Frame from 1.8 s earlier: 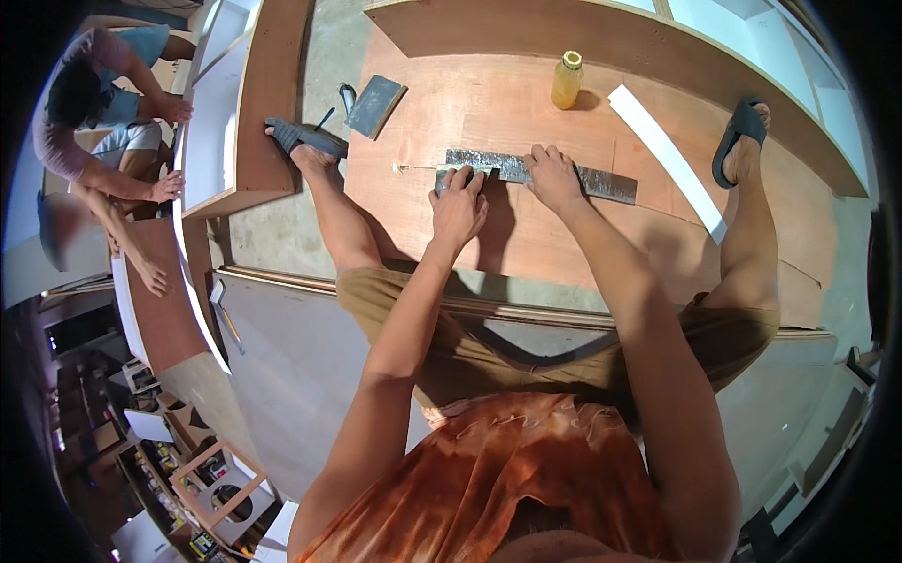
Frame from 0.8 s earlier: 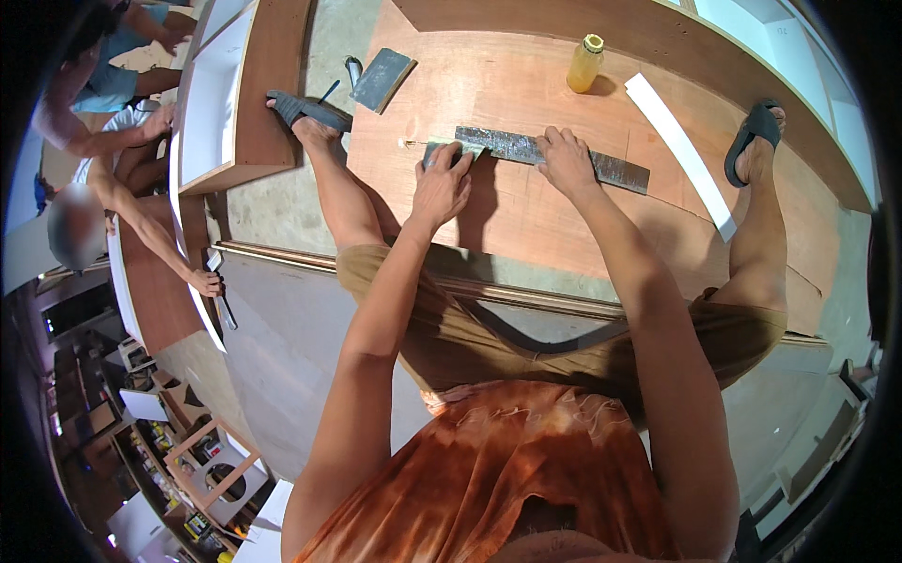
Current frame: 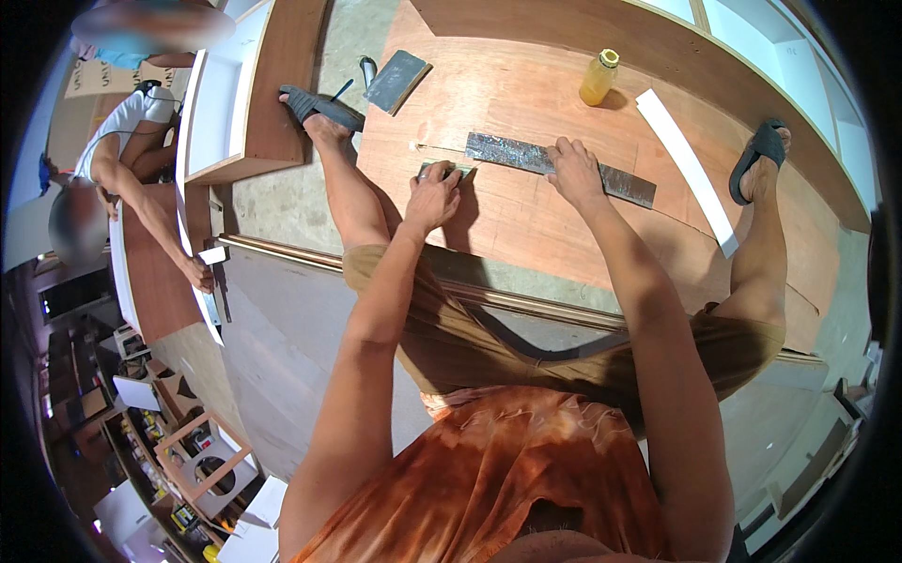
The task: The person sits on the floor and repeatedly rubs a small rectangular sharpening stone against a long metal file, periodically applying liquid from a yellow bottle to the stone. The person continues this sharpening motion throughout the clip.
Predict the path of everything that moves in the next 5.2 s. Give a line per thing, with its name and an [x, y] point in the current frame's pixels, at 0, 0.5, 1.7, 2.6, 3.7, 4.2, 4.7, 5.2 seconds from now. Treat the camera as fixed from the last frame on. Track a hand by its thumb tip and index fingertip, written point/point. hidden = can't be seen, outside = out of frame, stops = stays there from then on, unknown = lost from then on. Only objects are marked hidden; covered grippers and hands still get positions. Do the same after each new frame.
small dark rectangular scraper: [445, 173] [450, 162] [507, 173] [526, 173] [522, 178] [510, 172] [546, 175] [491, 169]
long dark glossy strip: [561, 163] [560, 164] [565, 164] [548, 161] [548, 162] [547, 162] [547, 159] [540, 160]
left hand: [457, 192]/[459, 169] [463, 186]/[469, 166] [525, 190]/[526, 173] [542, 201]/[540, 175] [533, 205]/[537, 179] [534, 184]/[530, 168] [556, 206]/[562, 179] [509, 191]/[512, 167]
right hand: [550, 179]/[551, 152] [550, 179]/[550, 151] [554, 175]/[548, 133] [581, 189]/[583, 158] [582, 189]/[580, 162] [582, 188]/[580, 161] [580, 189]/[580, 161] [574, 187]/[575, 160]

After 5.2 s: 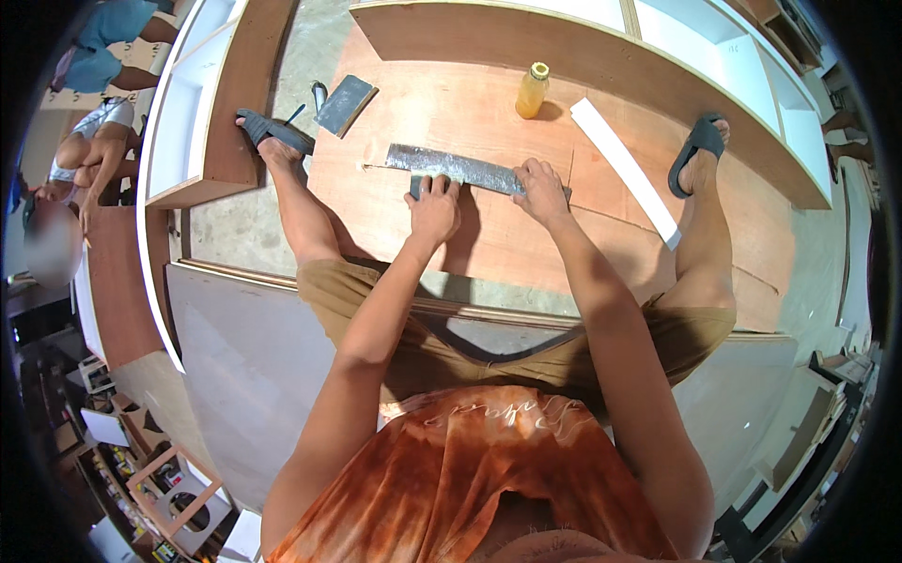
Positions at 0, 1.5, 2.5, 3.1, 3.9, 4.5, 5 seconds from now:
small dark rectangular scraper: [434, 184] [428, 171] [462, 149] [473, 149] [476, 148] [472, 146] [430, 156]
long dark glossy strip: [479, 172] [419, 167] stops
bottle of yellow liquid: [533, 91] [486, 93] [512, 100] [522, 103] [521, 106] [523, 110] [521, 92]
left hand: [451, 204]/[454, 182] [394, 167]/[413, 146] [425, 141]/[448, 124] [444, 139]/[468, 118] [450, 140]/[473, 117] [458, 142]/[473, 121] [405, 169]/[423, 149]
right hand: [515, 198]/[515, 172] [502, 121]/[499, 83] [534, 116]/[514, 77] [557, 119]/[545, 83] [558, 116]/[548, 83] [550, 124]/[544, 89] [492, 98]/[516, 76]

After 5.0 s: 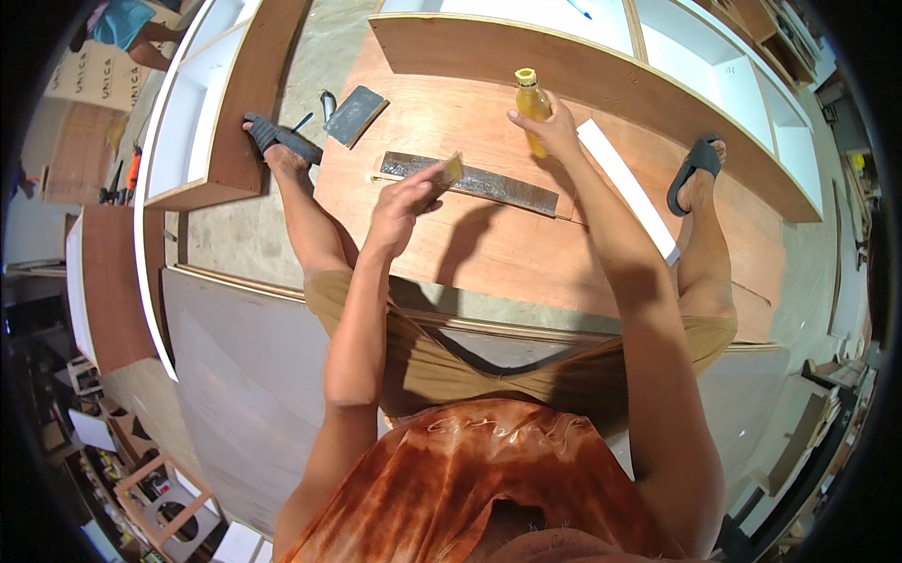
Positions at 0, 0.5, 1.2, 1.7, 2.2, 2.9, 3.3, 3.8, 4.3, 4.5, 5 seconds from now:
small dark rectangular scraper: [447, 172] [449, 190] [468, 198] [463, 194] [480, 219] [501, 211] [494, 210] [517, 224] [501, 226] [456, 203] [464, 202]
long dark glossy strip: [472, 180] [472, 180] [491, 180] [490, 181] [491, 183] [490, 182] [492, 183] [493, 183] [491, 184] [484, 182] [475, 182]
left hand: [423, 184]/[439, 165] [410, 191]/[432, 172] [485, 222]/[485, 200] [482, 213]/[481, 198] [493, 238]/[495, 218] [516, 233]/[517, 211] [515, 232]/[513, 212] [531, 245]/[533, 225] [517, 241]/[516, 225] [476, 223]/[475, 201] [486, 217]/[485, 204]
right hand: [506, 118]/[527, 96] [504, 129]/[533, 112] [540, 218]/[542, 191] [541, 215]/[541, 190] [535, 220]/[537, 195] [538, 225]/[536, 193] [550, 222]/[547, 175] [556, 222]/[548, 174] [555, 220]/[551, 175] [541, 221]/[545, 179] [537, 220]/[538, 189]

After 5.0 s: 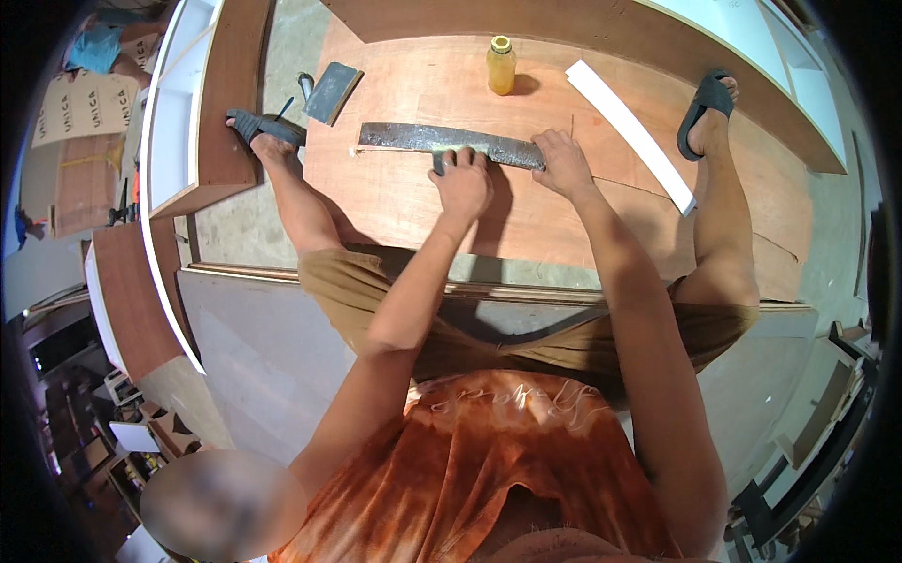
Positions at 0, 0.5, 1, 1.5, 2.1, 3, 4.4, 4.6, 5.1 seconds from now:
small dark rectangular scraper: [457, 160] [418, 202] [342, 164] [371, 122] [417, 163] [405, 162] [381, 163] [381, 164] [408, 146]
long dark glossy strip: [454, 139] [571, 152] [823, 314] [723, 351] [733, 377] hidden hidden hidden hidden
bottle of yellow liquid: [500, 68] [500, 68] [500, 68] [500, 68] [500, 68] [500, 68] [500, 68] [500, 68] [458, 77]
white laminate strip with grey back: [636, 132] [636, 132] [636, 132] [636, 132] [636, 132] [655, 149] [492, 145] [485, 148] [485, 148]
left hand: [481, 174]/[480, 160] [410, 207]/[412, 191] [338, 159]/[341, 143] [384, 128]/[385, 108] [386, 156]/[407, 142] [369, 168]/[390, 147] [345, 176]/[360, 151] [347, 176]/[364, 150] [372, 151]/[392, 129]
right hand: [539, 172]/[536, 140] [574, 139]/[567, 114] [788, 402]/[801, 396] [687, 409]/[699, 413] [751, 369]/[772, 382] [661, 158]/[670, 161] [503, 170]/[499, 151] [497, 116]/[529, 82] [475, 88]/[464, 53]

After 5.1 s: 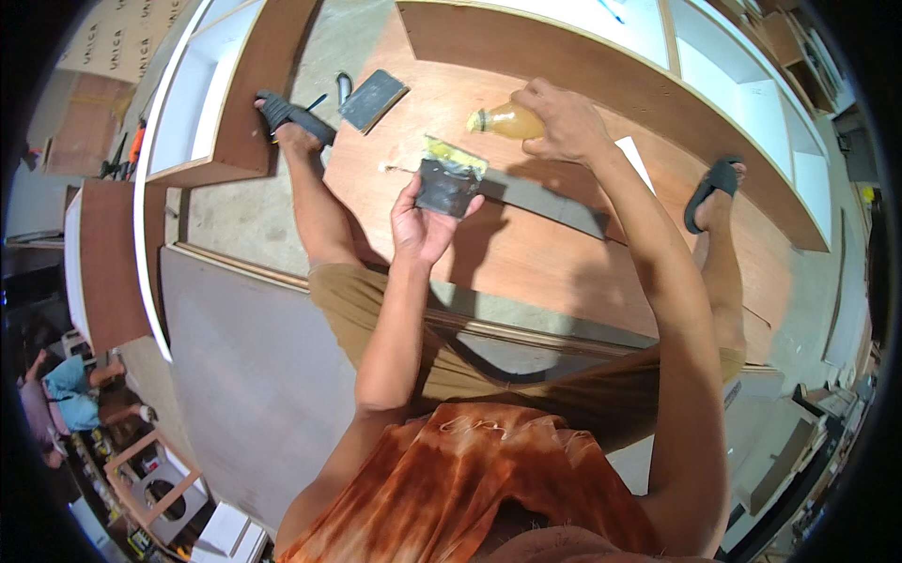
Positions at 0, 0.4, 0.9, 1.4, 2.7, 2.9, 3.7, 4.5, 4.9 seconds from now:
small dark rectangular scraper: [450, 177] [471, 180] [485, 178] [488, 177] [476, 156] [442, 162] [436, 188] [439, 174] [456, 174]
bottle of yellow liquid: [512, 121] [523, 134] [532, 130] [538, 128] [561, 126] [562, 113] [561, 119] stops
left hand: [414, 175]/[437, 156] [438, 174]/[457, 152] [454, 172]/[473, 146] [459, 171]/[479, 144] [458, 173]/[475, 146] [405, 167]/[430, 138] [440, 195]/[431, 174] [404, 174]/[420, 156] [471, 196]/[467, 171]
right hand: [525, 136]/[522, 100] [556, 148]/[541, 112] [562, 139]/[549, 105] [569, 144]/[558, 106] [535, 134]/[547, 106] [539, 117]/[560, 101] [537, 138]/[553, 131] [507, 206]/[501, 186] [515, 208]/[508, 190]

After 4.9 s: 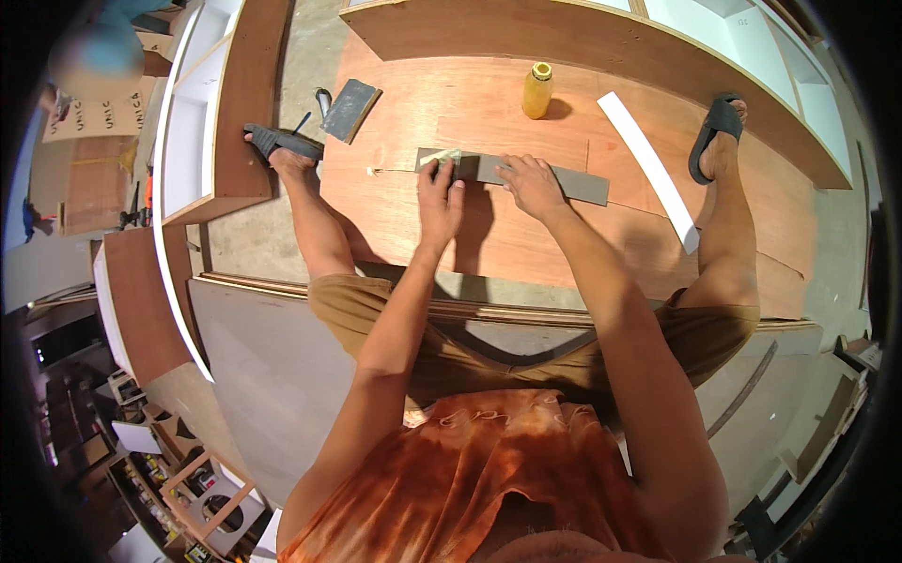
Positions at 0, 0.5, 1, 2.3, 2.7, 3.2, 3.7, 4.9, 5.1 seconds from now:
small dark rectangular scraper: [440, 165] [434, 175] [424, 177] [416, 175] [425, 165] [414, 175] [410, 173] [451, 189] [446, 178]
left hand: [458, 183]/[450, 159] [452, 195]/[454, 174] [442, 199]/[446, 176] [429, 198]/[430, 173] [436, 191]/[444, 169] [427, 196]/[429, 171] [418, 197]/[426, 177] [472, 210]/[473, 188] [467, 201]/[464, 175]
right hand: [509, 187]/[500, 170] [511, 184]/[501, 169] [516, 182]/[500, 166] [523, 184]/[505, 167] [522, 184]/[505, 168] [522, 185]/[505, 166] [523, 185]/[505, 167] [510, 185]/[502, 149] [490, 188]/[482, 149]

